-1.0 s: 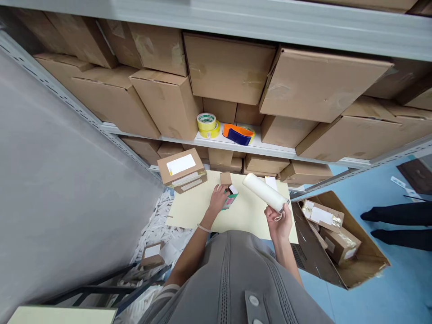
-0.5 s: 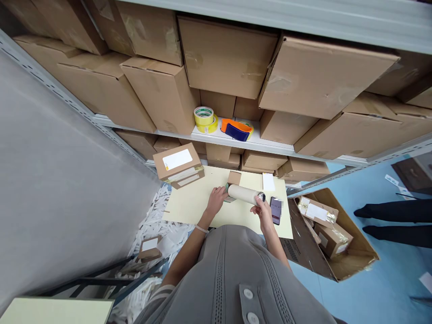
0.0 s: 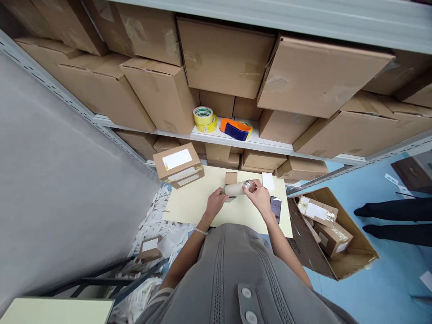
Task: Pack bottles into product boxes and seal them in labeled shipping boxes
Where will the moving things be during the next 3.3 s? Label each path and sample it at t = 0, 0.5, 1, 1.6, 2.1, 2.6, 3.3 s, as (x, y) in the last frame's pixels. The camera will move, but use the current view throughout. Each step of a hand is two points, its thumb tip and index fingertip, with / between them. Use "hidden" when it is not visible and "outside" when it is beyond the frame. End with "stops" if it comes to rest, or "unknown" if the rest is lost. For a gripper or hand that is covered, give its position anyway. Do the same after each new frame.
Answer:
cream cylindrical bottle: (239, 188) (229, 187) (225, 188) (225, 189) (228, 190) stops
left hand: (227, 196)/(227, 199) (228, 196)/(227, 183) (229, 194)/(224, 181) (227, 196)/(225, 182) (228, 199)/(232, 186) (225, 192)/(223, 183) (224, 190)/(221, 185)
right hand: (245, 187)/(250, 188) (229, 190)/(231, 184) (233, 189)/(229, 187) (229, 190)/(229, 189) (232, 195)/(232, 195) (236, 195)/(233, 196) (236, 174)/(233, 172)

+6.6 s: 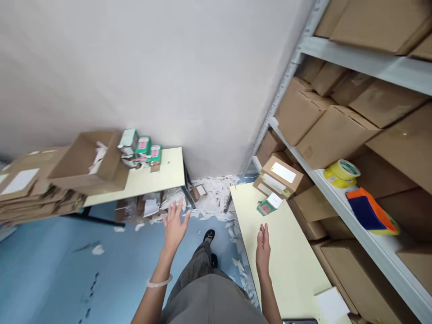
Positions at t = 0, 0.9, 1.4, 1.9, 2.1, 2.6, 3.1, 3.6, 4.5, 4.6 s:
brown cardboard shipping box with white label: (26, 177) (26, 177) (26, 177) (26, 177) (26, 177) (26, 177) (24, 181) outside (116, 237) (134, 240)
left hand: (189, 212)/(181, 200) outside outside outside outside outside outside outside (120, 193)/(132, 199) (146, 200)/(151, 206)
right hand: (260, 234)/(266, 225) (121, 222)/(137, 205) (57, 222)/(95, 203) outside outside outside outside outside (66, 285)/(82, 264) (95, 285)/(109, 264)

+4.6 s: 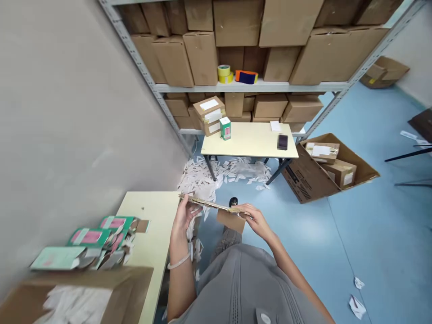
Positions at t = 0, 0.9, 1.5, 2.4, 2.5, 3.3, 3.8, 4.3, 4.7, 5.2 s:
brown cardboard shipping box with white label: (217, 208) (247, 135) (253, 126) (252, 128) (252, 128) (252, 129) (252, 129) (254, 131) (252, 134) (249, 135)
left hand: (188, 193)/(194, 194) (230, 125)/(231, 128) (237, 122)/(232, 124) (236, 127)/(234, 129) (235, 128)/(234, 131) (242, 129)/(242, 131) (244, 131)/(245, 132) (246, 131)/(247, 133) (243, 132)/(242, 132) (237, 135)/(237, 135)
right hand: (240, 213)/(230, 209) (262, 136)/(259, 143) (270, 125)/(268, 130) (265, 126)/(265, 124) (264, 125)/(264, 124) (262, 123)/(259, 126) (260, 122)/(258, 126) (258, 127)/(259, 126) (260, 132)/(262, 126) (261, 134)/(258, 124)

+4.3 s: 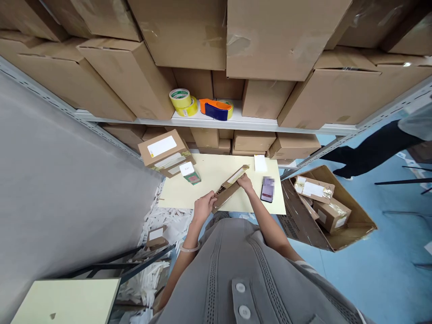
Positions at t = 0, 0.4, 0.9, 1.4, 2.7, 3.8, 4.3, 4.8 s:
left hand: (215, 199)/(216, 199) (212, 196)/(210, 196) (204, 198)/(203, 198) (208, 189)/(208, 189) (196, 169)/(188, 167) (204, 200)/(204, 185) (209, 204)/(204, 188) (209, 200)/(205, 188)
right hand: (235, 179)/(238, 174) (238, 187)/(242, 174) (239, 189)/(237, 173) (241, 191)/(238, 173) (242, 191)/(239, 174) (242, 190)/(239, 174) (240, 189)/(251, 178) unknown

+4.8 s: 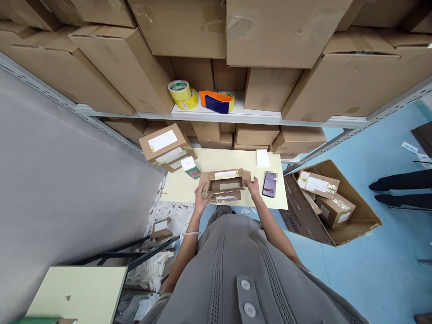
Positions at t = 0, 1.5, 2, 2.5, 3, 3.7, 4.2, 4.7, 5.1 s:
orange and blue tape dispenser: (217, 102) (217, 102) (217, 102) (217, 102) (217, 102) (217, 102) (214, 102) (234, 173) (237, 175)
left hand: (211, 194)/(206, 183) (213, 195)/(221, 179) (212, 196)/(215, 182) (212, 186)/(208, 177) (219, 188)/(217, 176) (222, 186)/(226, 175) (222, 186)/(226, 175) (220, 189)/(226, 180) (222, 177)/(225, 176)

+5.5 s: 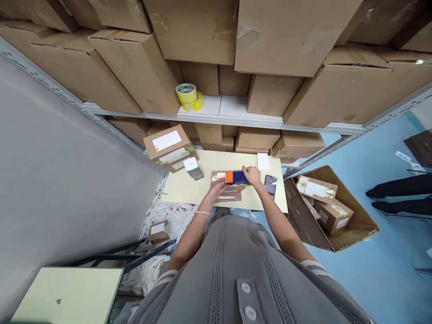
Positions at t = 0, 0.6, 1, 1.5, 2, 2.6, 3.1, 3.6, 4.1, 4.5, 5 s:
orange and blue tape dispenser: (238, 177) (234, 176) (230, 175) (226, 177) (226, 179) (225, 178) (228, 181) (264, 174) (256, 177) (260, 181) (263, 194)
left hand: (227, 182)/(227, 179) (215, 178)/(213, 179) (209, 176)/(207, 177) (210, 177)/(208, 177) (210, 182)/(207, 178) (222, 192)/(220, 171) stops
right hand: (243, 167)/(244, 176) (238, 166)/(242, 174) (233, 167)/(237, 174) (229, 168)/(234, 175) (228, 168)/(233, 175) (228, 168)/(233, 175) (230, 171)/(236, 178) (268, 165)/(273, 172) (258, 169)/(264, 174) (259, 171)/(262, 174) (269, 186)/(268, 193)

